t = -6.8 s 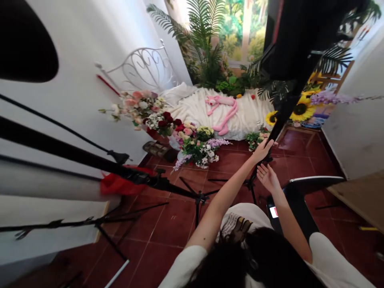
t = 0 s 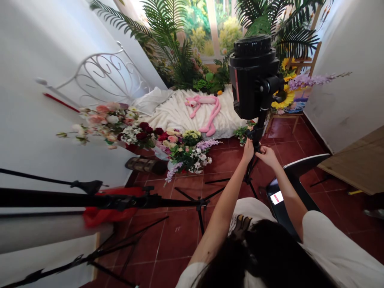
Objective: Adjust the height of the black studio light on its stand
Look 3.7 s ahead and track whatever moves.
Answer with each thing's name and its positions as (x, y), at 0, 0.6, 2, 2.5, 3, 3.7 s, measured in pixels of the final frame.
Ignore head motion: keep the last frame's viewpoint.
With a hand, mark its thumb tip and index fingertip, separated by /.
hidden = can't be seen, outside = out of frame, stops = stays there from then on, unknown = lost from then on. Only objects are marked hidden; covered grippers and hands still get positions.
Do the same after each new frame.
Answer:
black studio light on tripod stand: (262, 118) (261, 120) (247, 152) stops
black studio light with round reflector on tripod stand: (108, 201) (108, 201) (82, 197) (90, 196) (97, 196) (96, 195)
left hand: (251, 135)/(255, 140) (251, 136)/(254, 141) (126, 207)/(141, 196) unknown
right hand: (255, 153)/(264, 153) (253, 150)/(263, 153) (161, 181)/(177, 185) unknown

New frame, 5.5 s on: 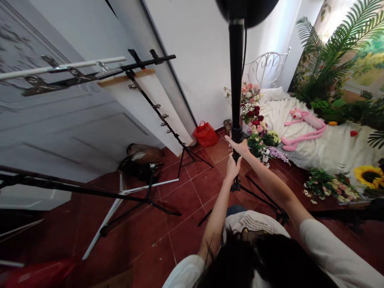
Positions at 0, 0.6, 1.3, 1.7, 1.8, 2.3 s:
left hand: (240, 157)/(236, 154) (233, 142)/(239, 149) (230, 141)/(238, 153) stops
right hand: (219, 133)/(223, 133) (221, 125)/(226, 128) (242, 156)/(239, 151) (241, 145)/(241, 144) (240, 144)/(241, 144) (238, 147)/(240, 148)

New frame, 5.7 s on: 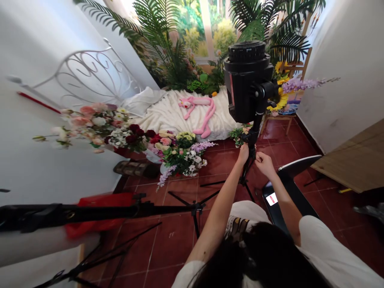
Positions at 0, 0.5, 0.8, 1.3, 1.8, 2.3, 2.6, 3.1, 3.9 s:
black studio light on tripod stand: (257, 122) (257, 121) (260, 109) (264, 91) (263, 95) stops
right hand: (253, 159)/(262, 160) (241, 139)/(249, 129) (243, 129)/(251, 119) (238, 110)/(248, 94) (253, 155)/(262, 153) (253, 150)/(259, 163) (254, 153)/(258, 163) (247, 155)/(255, 163) (252, 150)/(259, 164)

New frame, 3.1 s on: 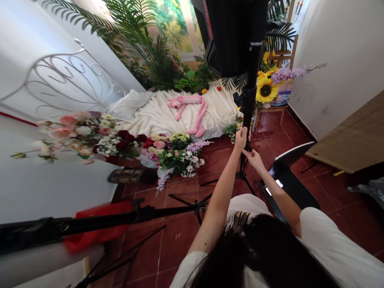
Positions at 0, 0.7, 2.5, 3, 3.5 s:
black studio light on tripod stand: (251, 89) (251, 88) (241, 141) stops
black studio light with round reflector on tripod stand: (45, 230) (45, 230) outside outside outside
left hand: (245, 124)/(250, 135) (245, 125)/(250, 136) (111, 222)/(116, 212) (93, 222)/(128, 208) (93, 218)/(129, 206)
right hand: (241, 149)/(250, 156) (246, 144)/(254, 157) (139, 197)/(154, 201) unknown

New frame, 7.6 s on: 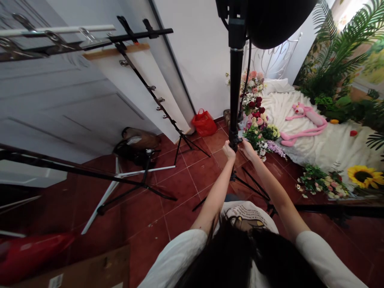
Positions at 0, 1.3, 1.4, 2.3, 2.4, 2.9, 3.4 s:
black studio light on tripod stand: (351, 210) (351, 210) (351, 210) outside outside outside outside

